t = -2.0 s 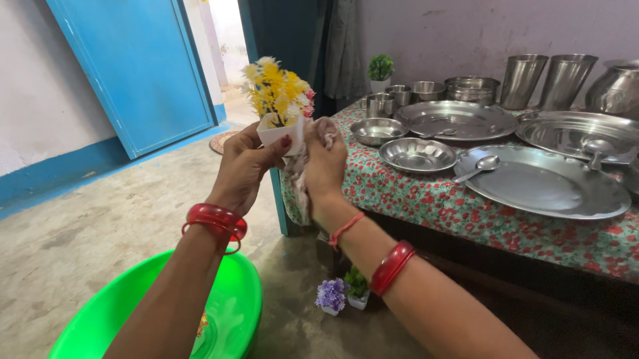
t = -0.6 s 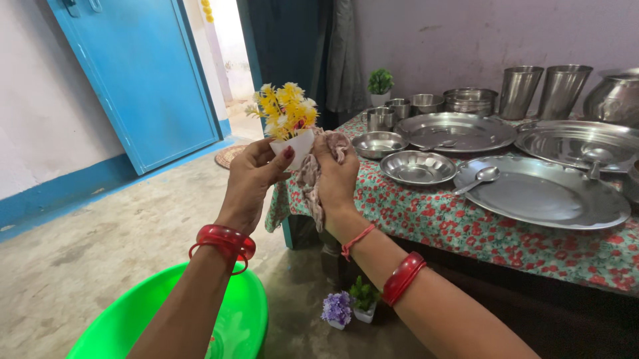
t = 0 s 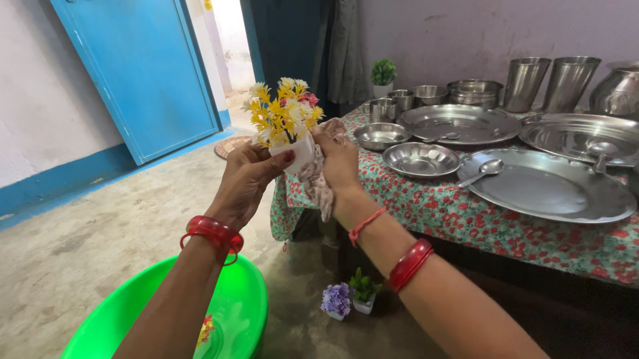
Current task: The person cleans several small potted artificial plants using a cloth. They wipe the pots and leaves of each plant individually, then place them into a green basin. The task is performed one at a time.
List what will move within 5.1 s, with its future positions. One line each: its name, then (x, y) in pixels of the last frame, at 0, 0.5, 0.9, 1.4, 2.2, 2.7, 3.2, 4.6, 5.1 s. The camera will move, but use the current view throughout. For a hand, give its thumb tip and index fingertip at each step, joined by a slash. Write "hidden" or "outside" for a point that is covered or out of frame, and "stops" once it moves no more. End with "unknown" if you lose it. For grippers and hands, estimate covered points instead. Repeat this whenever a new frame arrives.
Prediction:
yellow and white artificial flowers in white pot: (286, 125) (300, 120) (300, 113) (278, 112) (236, 120) (253, 122) (249, 122) (297, 133) (300, 134)
pale pink cloth: (318, 172) (313, 187) (313, 183) (303, 176) (312, 158) (298, 165) (316, 153) (332, 174) (330, 178)
left hand: (287, 157)/(292, 144) (304, 154)/(308, 136) (309, 144)/(312, 134) (298, 140)/(298, 131) (250, 128)/(258, 126) (279, 133)/(287, 131) (275, 132)/(258, 124) (307, 170)/(307, 146) (309, 173)/(306, 141)
right hand: (315, 128)/(308, 134) (333, 143)/(310, 142) (342, 137)/(312, 137) (326, 132)/(309, 133) (322, 124)/(300, 127) (306, 139)/(299, 132) (333, 127)/(324, 129) (321, 123)/(311, 117) (322, 126)/(311, 121)

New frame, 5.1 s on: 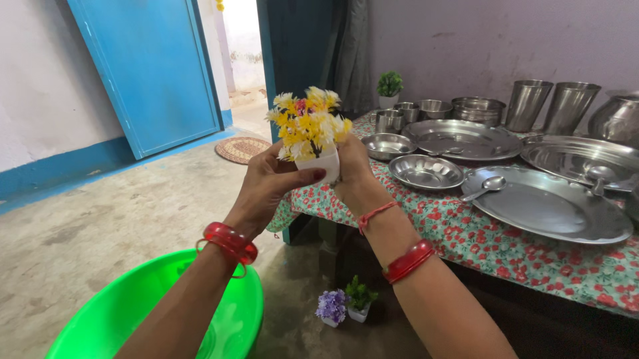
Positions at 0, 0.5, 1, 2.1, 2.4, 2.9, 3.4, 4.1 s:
yellow and white artificial flowers in white pot: (312, 138) (305, 136) (304, 135) (289, 127) (290, 131) (288, 139) (283, 140) (278, 144)
pale pink cloth: (335, 182) (329, 181) (326, 180) (334, 139) (334, 144) (329, 145) (321, 149) (323, 148)
left hand: (318, 176)/(317, 144) (313, 172)/(313, 146) (306, 164)/(306, 154) (275, 148)/(290, 141) (270, 148)/(291, 138) (258, 143)/(290, 140) (250, 139)/(282, 134) (234, 140)/(282, 142)
right hand: (331, 131)/(321, 126) (329, 140)/(325, 133) (333, 136)/(329, 128) (326, 139)/(325, 125) (315, 149)/(312, 137) (310, 163)/(308, 148) (302, 162)/(301, 147) (304, 161)/(306, 150)

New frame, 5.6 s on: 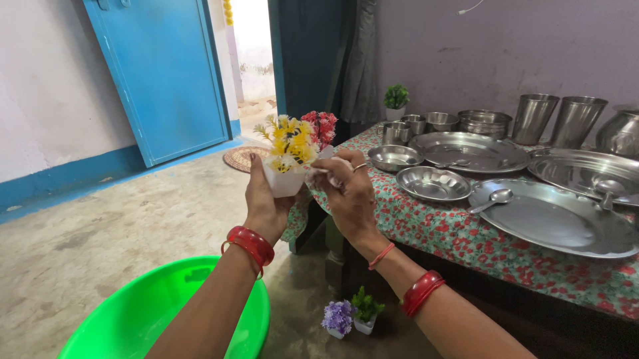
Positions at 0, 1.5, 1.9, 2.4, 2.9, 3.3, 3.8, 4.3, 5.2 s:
yellow and white artificial flowers in white pot: (288, 156) (293, 178) (305, 189) (307, 186) (316, 194) (315, 159) (296, 139) (301, 145) (301, 153)
pale pink cloth: (327, 166) (336, 203) (346, 212) (351, 210) (352, 216) (343, 193) (324, 180) (328, 194) (327, 189)
left hand: (250, 157)/(281, 154) (285, 171)/(303, 181) (294, 180)/(307, 187) (290, 181)/(303, 185) (305, 188)/(313, 195) (280, 162)/(307, 165) (295, 163)/(294, 155) (321, 174)/(312, 155) (320, 180)/(313, 169)
right hand: (318, 179)/(317, 165) (320, 184)/(317, 182) (317, 182)/(312, 181) (322, 179)/(316, 180) (322, 183)/(317, 183) (344, 162)/(339, 161) (328, 157)/(326, 157) (342, 159)/(335, 157) (338, 161)/(330, 156)

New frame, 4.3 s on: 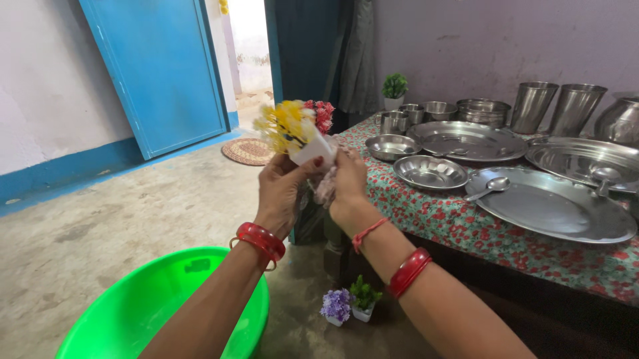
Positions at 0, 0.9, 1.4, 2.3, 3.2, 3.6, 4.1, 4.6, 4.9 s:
yellow and white artificial flowers in white pot: (298, 135) (297, 144) (289, 157) (277, 179) (278, 178) (277, 178) (286, 184) (234, 212) (172, 256)
pale pink cloth: (326, 184) (325, 180) (319, 194) (313, 212) (309, 214) (307, 212) (309, 217) (280, 242) (271, 261)
left hand: (317, 164)/(309, 145) (316, 170)/(310, 160) (310, 183)/(301, 171) (295, 203)/(294, 191) (295, 208)/(294, 194) (294, 207)/(294, 194) (295, 217)/(297, 202) (247, 239)/(238, 223) (186, 280)/(169, 269)
right hand: (338, 149)/(332, 147) (335, 151)/(327, 146) (328, 163)/(318, 162) (322, 184)/(314, 183) (321, 188)/(315, 188) (318, 187)/(310, 187) (318, 191)/(307, 190) (285, 218)/(276, 223) (270, 241)/(262, 248)

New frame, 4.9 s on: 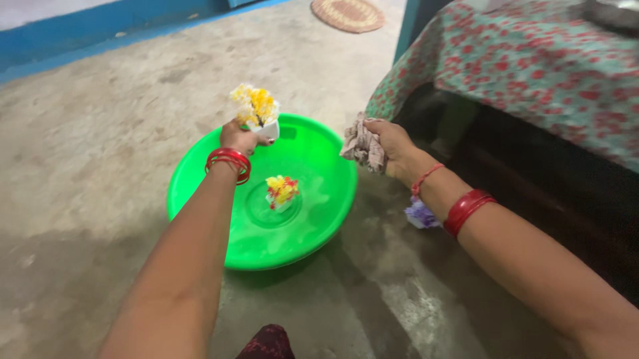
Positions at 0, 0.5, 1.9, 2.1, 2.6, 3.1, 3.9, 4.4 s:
yellow and white artificial flowers in white pot: (258, 113) (237, 183) (239, 194) stops
pale pink cloth: (363, 145) (337, 155) (424, 159) (459, 174) (513, 261) (475, 259) (488, 241) (419, 193)
spiky green artificial plant in white pot: (462, 214) (462, 214) (462, 214) (462, 214) (462, 214) (471, 211) (468, 192) (396, 130)
left hand: (270, 142)/(254, 125) (247, 204)/(235, 192) (322, 137)/(327, 132) (381, 176)/(387, 169) (411, 192)/(412, 184) (418, 182)/(420, 166) (422, 203)/(418, 196) (385, 162)/(389, 131)
right hand: (368, 120)/(356, 126) (339, 134)/(329, 139) (414, 141)/(413, 144) (447, 159)/(446, 162) (492, 242)/(496, 227) (458, 239)/(475, 225) (471, 216)/(475, 194) (401, 162)/(398, 140)

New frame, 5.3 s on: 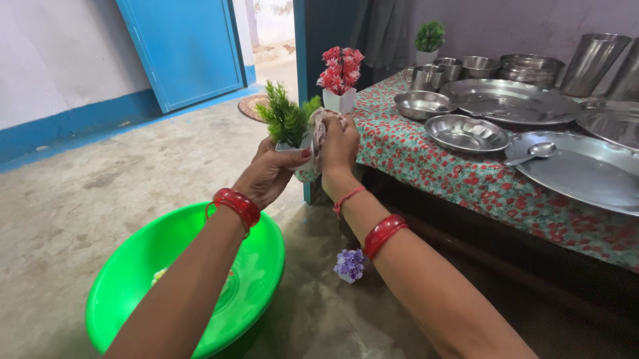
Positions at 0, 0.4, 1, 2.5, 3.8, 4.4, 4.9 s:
pale pink cloth: (318, 138) (324, 125) (308, 133) (316, 129) (324, 147) (325, 136) (326, 133)
spiky green artificial plant in white pot: (290, 124) (291, 110) (277, 102) (287, 97) (299, 95) (305, 89) (301, 90)
left hand: (305, 155)/(302, 128) (310, 140)/(308, 115) (300, 127)/(288, 106) (313, 126)/(299, 96) (304, 127)/(306, 101) (311, 124)/(309, 95) (307, 117)/(305, 95)
right hand: (329, 113)/(324, 115) (320, 113)/(326, 116) (313, 115)/(319, 119) (322, 109)/(324, 120) (326, 103)/(320, 108) stops

